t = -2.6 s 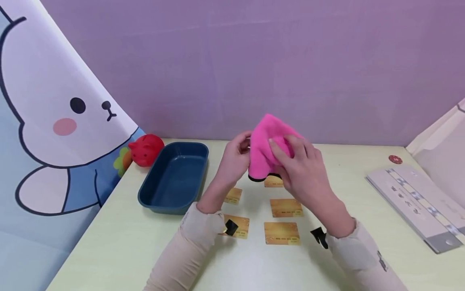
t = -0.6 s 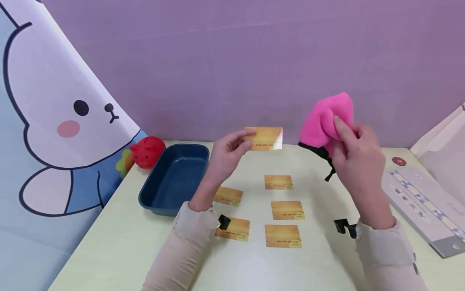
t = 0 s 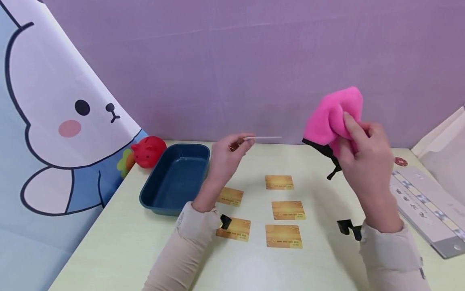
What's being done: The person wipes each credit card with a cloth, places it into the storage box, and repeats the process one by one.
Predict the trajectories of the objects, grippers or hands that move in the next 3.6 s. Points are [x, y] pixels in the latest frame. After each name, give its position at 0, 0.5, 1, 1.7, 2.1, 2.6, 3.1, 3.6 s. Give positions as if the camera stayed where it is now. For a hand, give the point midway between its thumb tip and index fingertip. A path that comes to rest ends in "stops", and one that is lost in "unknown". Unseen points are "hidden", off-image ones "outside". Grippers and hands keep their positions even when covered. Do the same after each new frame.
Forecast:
pink cloth with black trim: [333, 122] [324, 124] [276, 144] [308, 137] [296, 134] [275, 149] [305, 142] [314, 137]
gold credit card: [263, 137] [258, 131] [263, 136] [270, 143] [265, 144] [266, 145] [267, 146] [197, 134]
left hand: [252, 139] [248, 135] [263, 143] [258, 139] [257, 140] [261, 150] [253, 142] [193, 125]
right hand: [343, 123] [334, 126] [281, 152] [315, 136] [302, 138] [279, 156] [314, 141] [326, 136]

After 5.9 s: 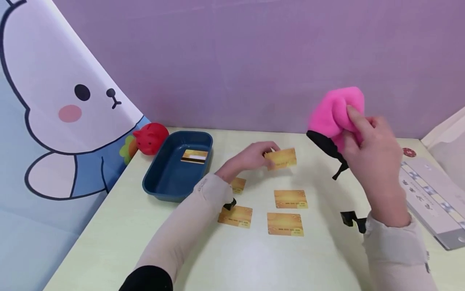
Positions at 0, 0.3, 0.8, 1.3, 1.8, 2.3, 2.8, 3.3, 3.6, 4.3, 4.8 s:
pink cloth with black trim: [336, 120] [336, 117] [283, 131] [291, 129] [329, 117] [281, 137] [303, 132] [328, 124] [329, 123] [330, 120] [281, 137]
gold credit card: [280, 158] [271, 133] [270, 130] [269, 127] [268, 123] [273, 129] [278, 136] [270, 129] [270, 130] [269, 124] [272, 130]
left hand: [276, 158] [264, 130] [269, 129] [277, 132] [256, 118] [271, 134] [270, 129] [262, 129] [262, 129] [258, 123] [273, 134]
right hand: [347, 117] [349, 116] [292, 136] [298, 134] [334, 119] [284, 142] [313, 133] [338, 125] [341, 123] [339, 120] [286, 142]

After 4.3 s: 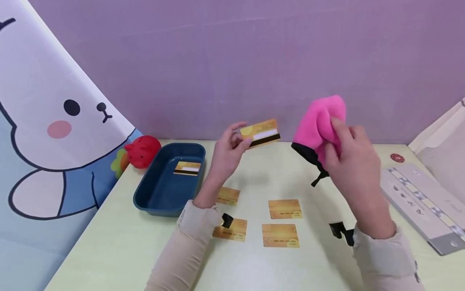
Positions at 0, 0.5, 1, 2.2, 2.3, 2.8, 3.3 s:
pink cloth with black trim: [318, 129] [271, 147] [292, 139] [274, 147] [277, 146] [309, 137] [315, 135]
gold credit card: [260, 133] [263, 139] [267, 146] hidden hidden [271, 144] [236, 125]
left hand: [250, 133] [264, 144] [264, 142] [264, 146] [264, 146] [259, 138] [223, 121]
right hand: [327, 129] [276, 152] [299, 142] [278, 154] [282, 152] [317, 137] [326, 133]

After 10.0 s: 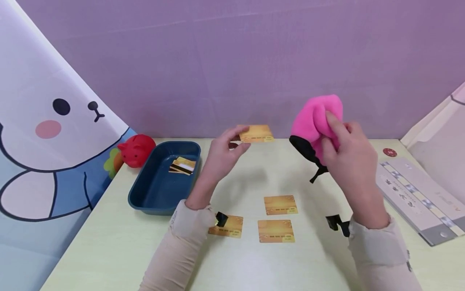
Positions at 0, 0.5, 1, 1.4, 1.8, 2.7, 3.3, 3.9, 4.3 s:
pink cloth with black trim: [316, 127] [316, 127] [288, 133] [267, 144] [289, 138] [267, 143] [292, 133] [317, 127] [316, 127]
gold credit card: [256, 134] [255, 137] [259, 138] [260, 141] [262, 144] [264, 143] [265, 142] [258, 135] [200, 128]
left hand: [248, 135] [245, 140] [252, 135] [259, 144] [256, 140] [258, 141] [256, 137] [241, 129] [188, 122]
right hand: [326, 123] [326, 123] [294, 135] [271, 151] [296, 138] [272, 149] [301, 133] [328, 123] [326, 124]

